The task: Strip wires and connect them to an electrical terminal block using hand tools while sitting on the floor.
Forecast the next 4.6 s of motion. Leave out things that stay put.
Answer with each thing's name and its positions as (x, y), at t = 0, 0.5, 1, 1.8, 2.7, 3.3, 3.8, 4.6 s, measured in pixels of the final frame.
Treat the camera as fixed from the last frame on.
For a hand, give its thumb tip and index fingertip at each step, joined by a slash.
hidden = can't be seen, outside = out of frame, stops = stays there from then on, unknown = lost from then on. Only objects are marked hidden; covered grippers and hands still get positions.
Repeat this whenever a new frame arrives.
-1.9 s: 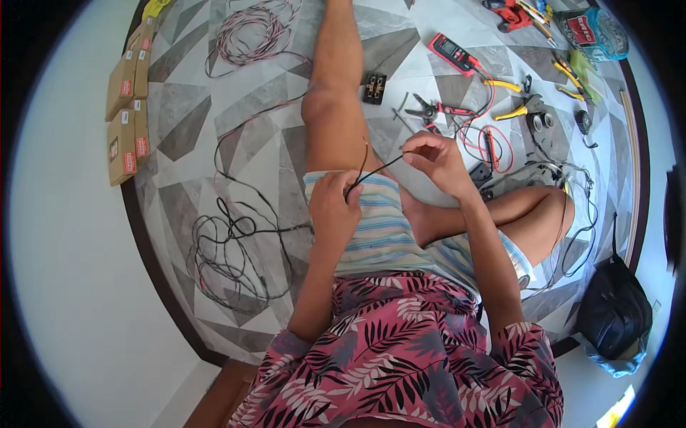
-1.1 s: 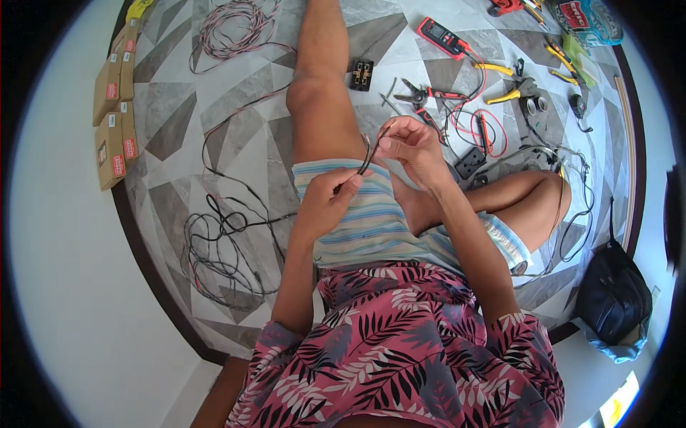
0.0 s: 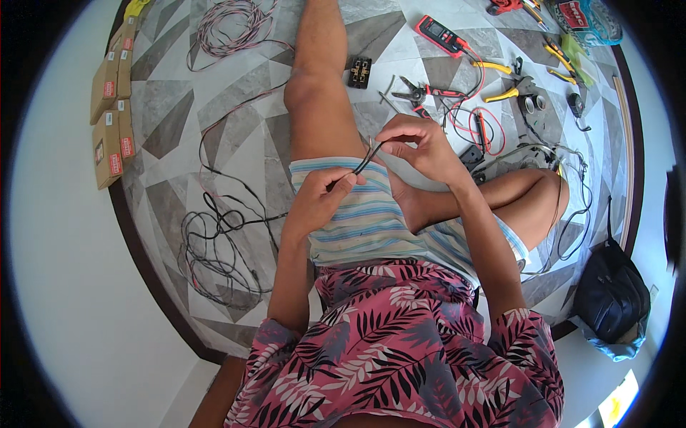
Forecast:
black two-core cable: (360, 167) (356, 163) (357, 160) (340, 146) (380, 155) (381, 170) stops
red and black wire stripper: (420, 95) (420, 95) (420, 95) (496, 94) (441, 136) (415, 186) (412, 186) (421, 152)
left hand: (355, 178)/(358, 183) (354, 172)/(356, 176) (352, 153)/(352, 143) (346, 147)/(352, 149) (382, 158)/(385, 157) (383, 171)/(385, 167) (384, 175)/(385, 171) (380, 168)/(384, 167)
right hand: (386, 147)/(381, 140) (391, 152)/(386, 147) (431, 117)/(447, 90) (479, 112)/(480, 83) (422, 143)/(420, 133) (407, 201)/(400, 195) (407, 205)/(399, 196) (394, 162)/(397, 151)

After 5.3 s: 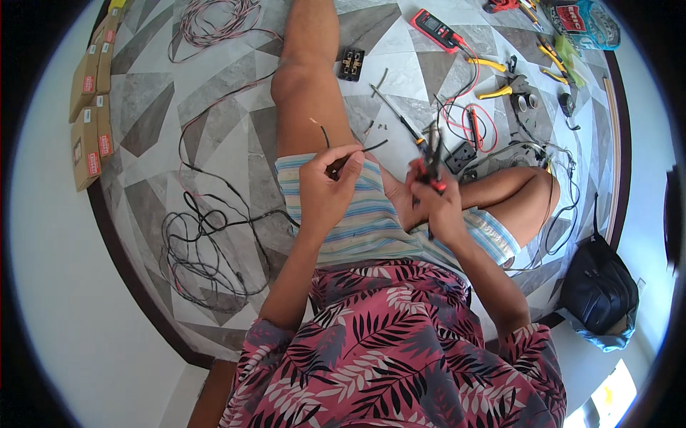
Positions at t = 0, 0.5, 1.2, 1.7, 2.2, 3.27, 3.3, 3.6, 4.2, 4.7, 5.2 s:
black two-core cable: (348, 156) (350, 164) (356, 166) (357, 165) (358, 163) (354, 161) (351, 160) (372, 176) (383, 165) (378, 159) (368, 179)
red and black wire stripper: (431, 171) (396, 184) (397, 182) (397, 180) (398, 181) (399, 178) (402, 177) (426, 135) (441, 129) (425, 141) (439, 139)
left hand: (364, 156)/(362, 150) (373, 160)/(370, 153) (377, 162)/(376, 151) (379, 158)/(376, 152) (376, 159)/(373, 155) (400, 174)/(352, 177) (399, 174)/(351, 176) (368, 163)/(364, 152) (380, 172)/(381, 165) (373, 161)/(374, 163) (366, 149)/(370, 147)
right hand: (414, 183)/(413, 168) (391, 205)/(375, 198) (390, 202)/(382, 202) (389, 197)/(380, 194) (392, 193)/(392, 188) (391, 196)/(385, 193) (392, 195)/(385, 192) (408, 148)/(399, 136) (410, 152)/(407, 126) (396, 157)/(397, 135) (428, 154)/(418, 143)

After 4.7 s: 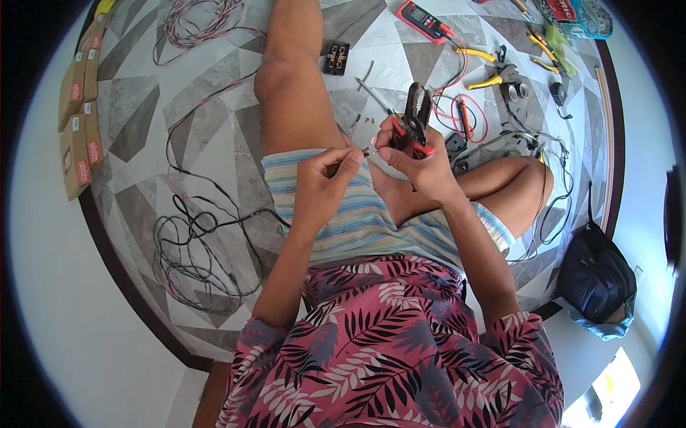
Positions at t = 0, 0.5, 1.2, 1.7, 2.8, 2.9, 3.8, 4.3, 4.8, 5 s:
black two-core cable: (364, 154) (355, 175) (369, 188) (372, 187) (373, 185) (373, 185) (365, 168) (359, 160) (336, 155) (334, 178)
red and black wire stripper: (413, 134) (426, 131) (398, 175) (397, 175) (394, 174) (394, 174) (394, 173) (390, 170) (411, 135) (398, 136)
left hand: (360, 156)/(361, 158) (352, 145)/(356, 143) (371, 159)/(371, 168) (373, 159)/(374, 165) (374, 157)/(374, 164) (374, 157)/(373, 164) (378, 164)/(366, 159) (397, 170)/(353, 176) (363, 145)/(341, 169) (317, 142)/(339, 164)
right hand: (382, 152)/(384, 129) (416, 148)/(405, 136) (403, 199)/(387, 193) (399, 198)/(387, 188) (401, 195)/(394, 177) (402, 194)/(396, 179) (398, 187)/(400, 180) (390, 189)/(389, 184) (406, 147)/(409, 136) (399, 148)/(414, 130)

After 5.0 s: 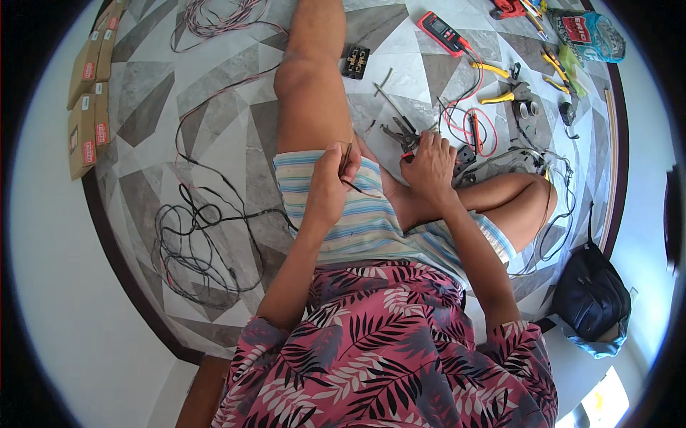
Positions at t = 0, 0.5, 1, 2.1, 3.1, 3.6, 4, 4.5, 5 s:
black two-core cable: (347, 180) (367, 186) (381, 177) (392, 171) (385, 172) (379, 156) (388, 157) (399, 161) (396, 161)
red and black wire stripper: (412, 144) (423, 139) (423, 139) (423, 139) (423, 139) (415, 141) (446, 159) (423, 173) (421, 165)
left hand: (333, 143)/(353, 166) (359, 156)/(371, 160) (375, 187)/(380, 196) (387, 171)/(387, 176) (383, 172)/(387, 173) (378, 152)/(381, 156) (386, 154)/(392, 154) (393, 162)/(398, 160) (393, 162)/(397, 159)
right hand: (410, 156)/(426, 139) (381, 204)/(381, 173) (389, 179)/(400, 151) (400, 181)/(396, 144) (413, 165)/(403, 154) (414, 168)/(430, 134) (450, 185)/(436, 159) (429, 203)/(412, 165) (429, 196)/(419, 168)

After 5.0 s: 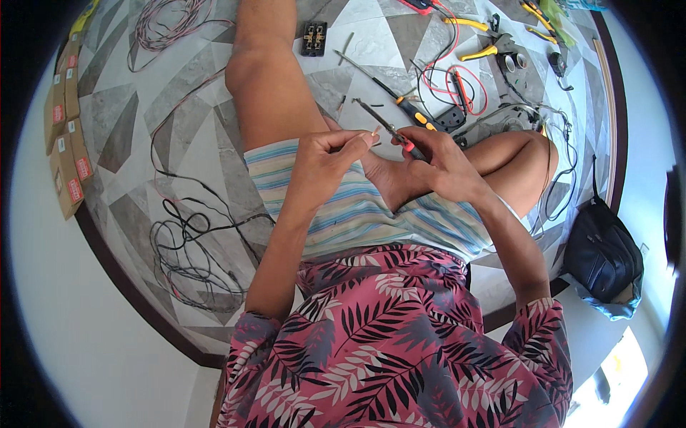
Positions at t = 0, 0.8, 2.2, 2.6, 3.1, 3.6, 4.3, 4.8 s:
black two-core cable: (371, 139) (329, 144) (336, 169) (337, 168) (333, 165) (335, 165) (333, 168) (333, 173)
red and black wire stripper: (400, 139) hidden (376, 127) stops
left hand: (368, 140)/(373, 136) (319, 142)/(326, 131) (332, 145)/(337, 138) (332, 143)/(337, 136) (327, 134)/(333, 126) (327, 133)/(333, 126) (327, 133)/(333, 126) (327, 132)/(339, 131)
right hand: (415, 171)/(401, 142) (353, 154)/(345, 135) (339, 127)/(337, 126) (340, 126)/(339, 128) (349, 130)/(346, 127) (354, 130)/(348, 106) (353, 135)/(349, 115) (355, 137)/(346, 111)

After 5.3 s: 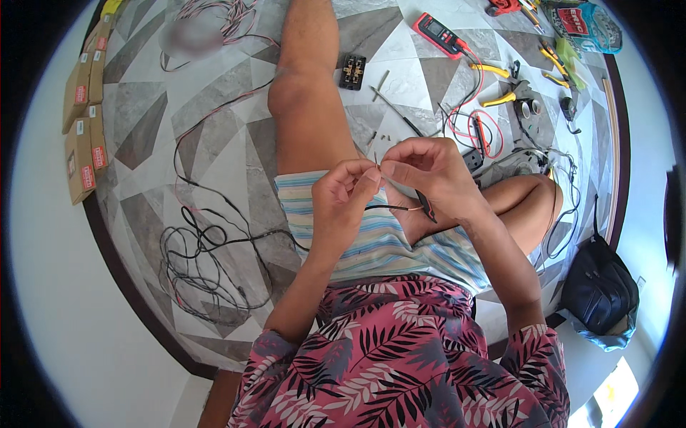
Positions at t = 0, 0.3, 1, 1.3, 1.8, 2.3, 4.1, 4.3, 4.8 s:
black two-core cable: (372, 207) (372, 205) (374, 209) (375, 211) (371, 213) (378, 223) (377, 231) (375, 241) (361, 246)
left hand: (375, 173)/(378, 168) (370, 170)/(373, 166) (369, 167)/(374, 166) (370, 167)/(373, 164) (365, 161)/(374, 165) (386, 180)/(390, 185) (393, 199)/(401, 202) (388, 221)/(387, 228) (372, 216)/(376, 217)
right hand: (386, 171)/(384, 166) (385, 169)/(382, 167) (384, 166)/(381, 165) (384, 169)/(383, 168) (389, 176)/(389, 174) (428, 170)/(396, 156) (416, 201)/(407, 183) (418, 222)/(416, 202) (405, 234)/(407, 205)

